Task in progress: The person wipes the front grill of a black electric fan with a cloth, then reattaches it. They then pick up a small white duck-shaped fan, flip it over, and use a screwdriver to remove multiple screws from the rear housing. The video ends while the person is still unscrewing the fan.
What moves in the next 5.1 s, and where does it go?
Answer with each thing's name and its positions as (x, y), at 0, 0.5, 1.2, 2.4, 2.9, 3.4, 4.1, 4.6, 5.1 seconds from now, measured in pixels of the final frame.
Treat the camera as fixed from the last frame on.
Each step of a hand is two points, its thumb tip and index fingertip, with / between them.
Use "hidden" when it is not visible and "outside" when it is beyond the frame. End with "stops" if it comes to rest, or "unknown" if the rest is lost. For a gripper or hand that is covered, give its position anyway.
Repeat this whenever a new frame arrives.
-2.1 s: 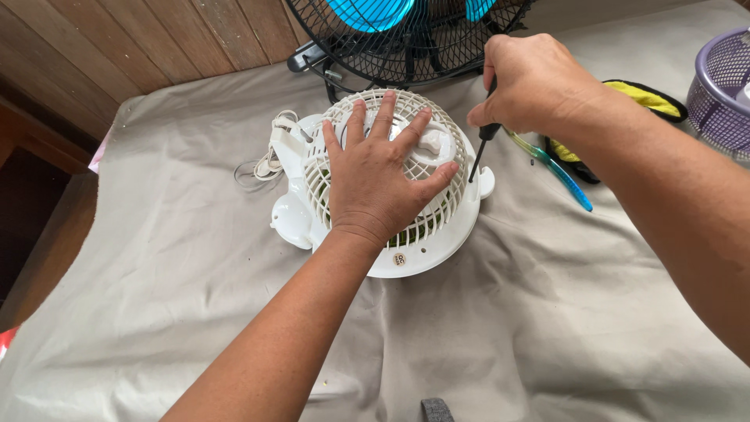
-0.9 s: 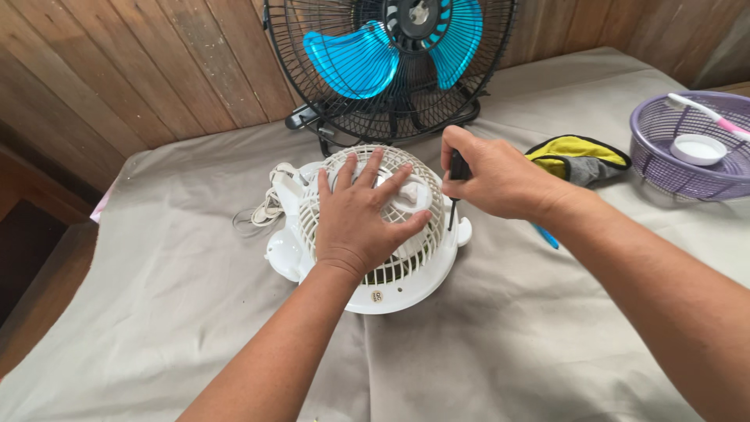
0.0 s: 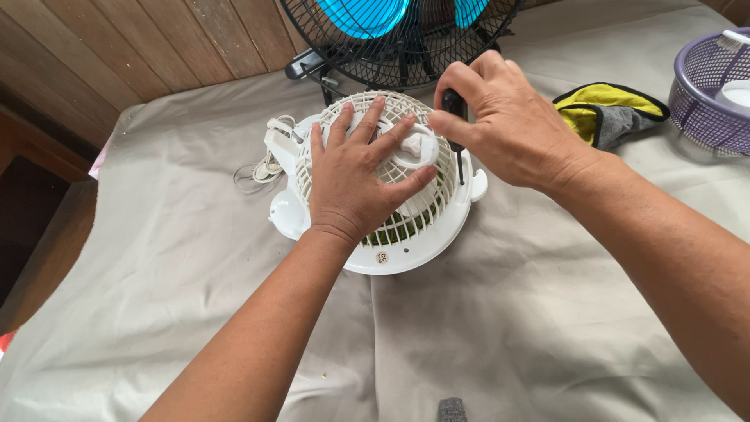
black-handled screwdriver: (456, 138) (461, 139) (457, 138) (451, 138) (476, 135) (456, 129) (465, 135) (467, 131) (464, 137)
right hand: (436, 124)/(444, 108) (461, 118)/(451, 104) (444, 96)/(454, 90) (446, 112)/(439, 90) (454, 108)/(482, 82) (448, 99)/(439, 78) (449, 115)/(456, 89) (456, 103)/(460, 83) (448, 115)/(452, 100)

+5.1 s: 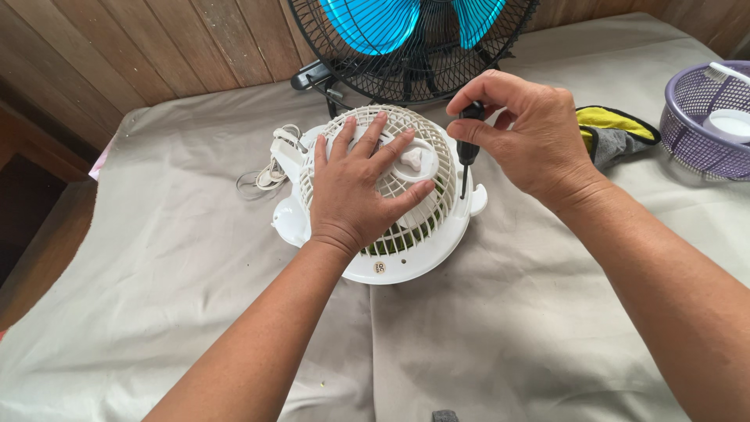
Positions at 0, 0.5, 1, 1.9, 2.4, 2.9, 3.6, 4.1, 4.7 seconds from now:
black-handled screwdriver: (468, 150) (481, 145) (594, 78) (489, 144) (456, 153) (453, 148) (467, 143) (477, 145) (473, 142)
right hand: (453, 128)/(457, 114) (480, 120)/(495, 119) (558, 81)/(573, 76) (478, 122)/(509, 121) (445, 151)/(446, 134) (445, 132)/(445, 106) (456, 116)/(456, 100) (464, 120)/(478, 102) (465, 122)/(456, 107)

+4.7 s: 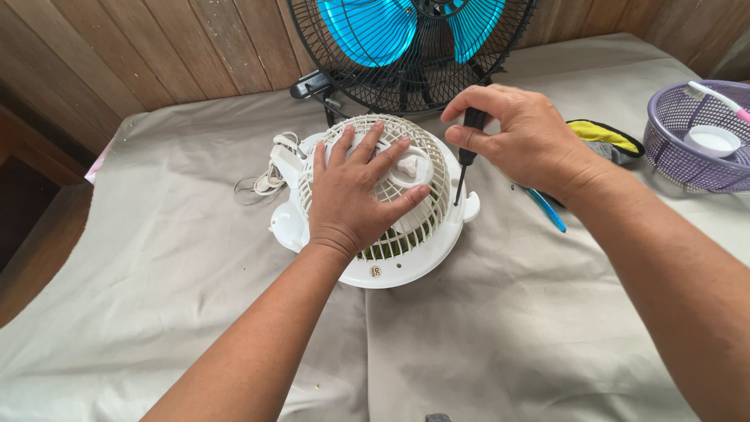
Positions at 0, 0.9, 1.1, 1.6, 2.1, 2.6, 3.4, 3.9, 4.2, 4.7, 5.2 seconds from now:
black-handled screwdriver: (468, 154) (507, 201) (491, 194) (481, 228) (511, 211) (528, 195) (489, 204) (482, 192) (476, 195) (453, 195) (443, 213)
left hand: (430, 193)/(409, 140) (313, 147)/(288, 122) (305, 166)/(286, 162) (308, 185)/(298, 147) (359, 139)/(332, 130) (405, 154)/(369, 123) (405, 149)/(368, 121) (403, 150)/(368, 124) (403, 150)/(368, 123) (405, 149)/(369, 122) (403, 158)/(399, 134)
right hand: (459, 135)/(451, 120) (516, 193)/(495, 201) (500, 203)/(466, 217) (496, 222)/(466, 215) (543, 189)/(535, 200) (543, 190)/(549, 183) (497, 200)/(507, 194) (489, 172)/(491, 169) (477, 175)/(482, 175) (437, 192)/(466, 183) (440, 210)/(453, 189)

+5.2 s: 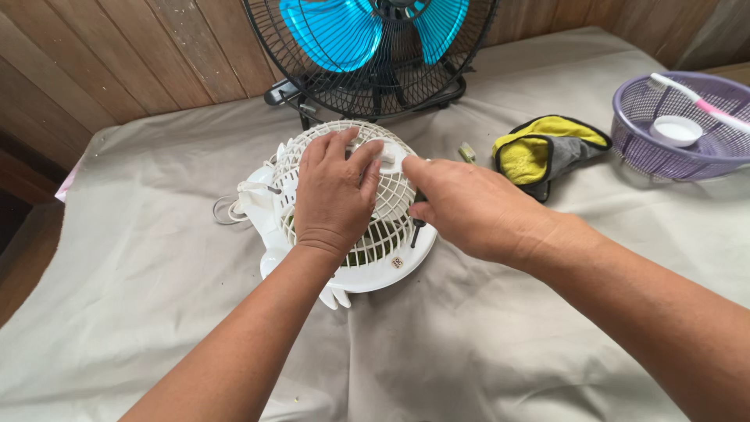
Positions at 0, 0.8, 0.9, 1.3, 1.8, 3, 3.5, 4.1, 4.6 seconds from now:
black-handled screwdriver: (418, 218) (408, 224) (407, 223) (407, 232) (412, 210) (410, 208) (413, 212) (411, 216) (410, 219)
left hand: (378, 165)/(373, 141) (387, 187)/(389, 176) (388, 190)/(393, 190) (410, 234)/(411, 182) (422, 239)/(416, 209) (421, 240)/(416, 207) (425, 237)/(421, 201) stops
right hand: (415, 215)/(427, 193) (400, 216)/(401, 199) (403, 216)/(390, 197) (396, 225)/(384, 182) (394, 205)/(423, 179) (413, 201)/(438, 164) (414, 199)/(409, 180) (408, 198)/(412, 183) (402, 204)/(406, 185)

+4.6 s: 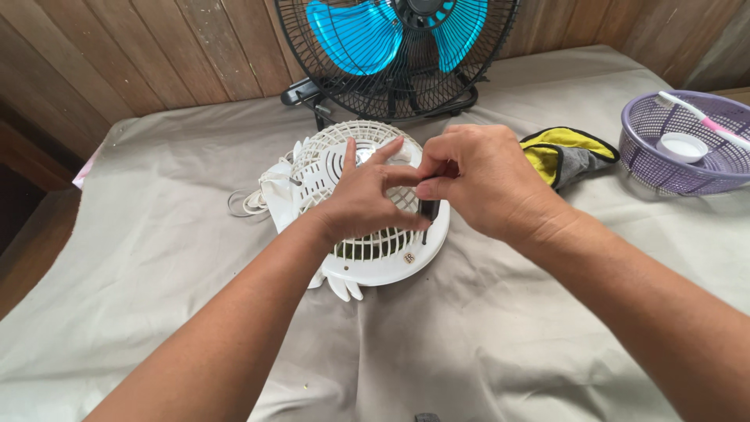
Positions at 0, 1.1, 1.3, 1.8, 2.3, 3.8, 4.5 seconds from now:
left hand: (437, 230)/(437, 191) (434, 227)/(437, 185) (434, 226)/(431, 201) (431, 223)/(442, 189) (436, 226)/(435, 191) (435, 224)/(428, 192) (423, 189)/(418, 145)
right hand: (421, 193)/(426, 176) (428, 186)/(436, 171) (436, 191)/(420, 171) (440, 182)/(435, 166) (423, 193)/(427, 169) (430, 186)/(448, 166) (420, 198)/(422, 173)

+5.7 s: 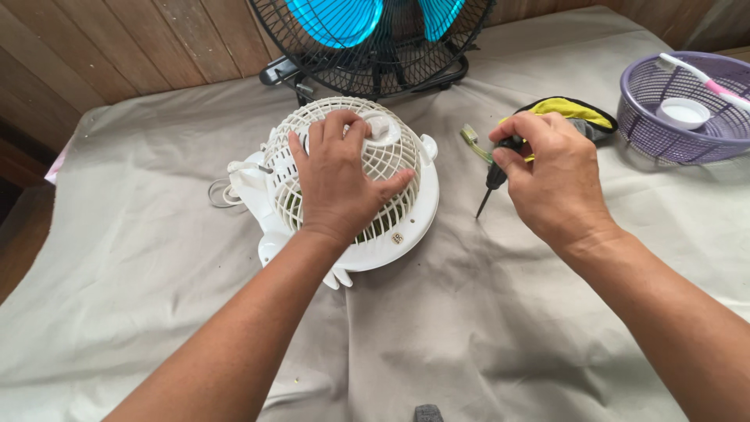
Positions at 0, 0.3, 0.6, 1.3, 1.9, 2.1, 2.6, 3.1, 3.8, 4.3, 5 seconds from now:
small white duck-shaped fan: (346, 185) (352, 185) (345, 183) (355, 188) (356, 190) (356, 188) (355, 191) (355, 189) (344, 177) (353, 188) (372, 183)
black-handled screwdriver: (496, 176) (511, 155) (513, 172) (481, 170) (438, 206) (428, 213) (405, 220) (389, 224) (488, 215) (446, 268) (483, 233)
left hand: (413, 177)/(371, 130) (407, 208)/(374, 120) (408, 178)/(354, 113) (372, 147)/(295, 114) (362, 156)/(301, 119) (367, 159)/(308, 110) (376, 151)/(298, 116) (366, 136)/(293, 116) (359, 117)/(332, 151) (224, 211)/(185, 210) (226, 217)/(197, 207)
right hand: (493, 150)/(494, 131) (520, 135)/(537, 130) (526, 153)/(540, 149) (479, 145)/(497, 142) (439, 180)/(453, 176) (427, 189)/(445, 183) (401, 199)/(417, 189) (379, 206)/(400, 189) (483, 192)/(479, 188) (410, 252)/(431, 256) (465, 205)/(487, 217)

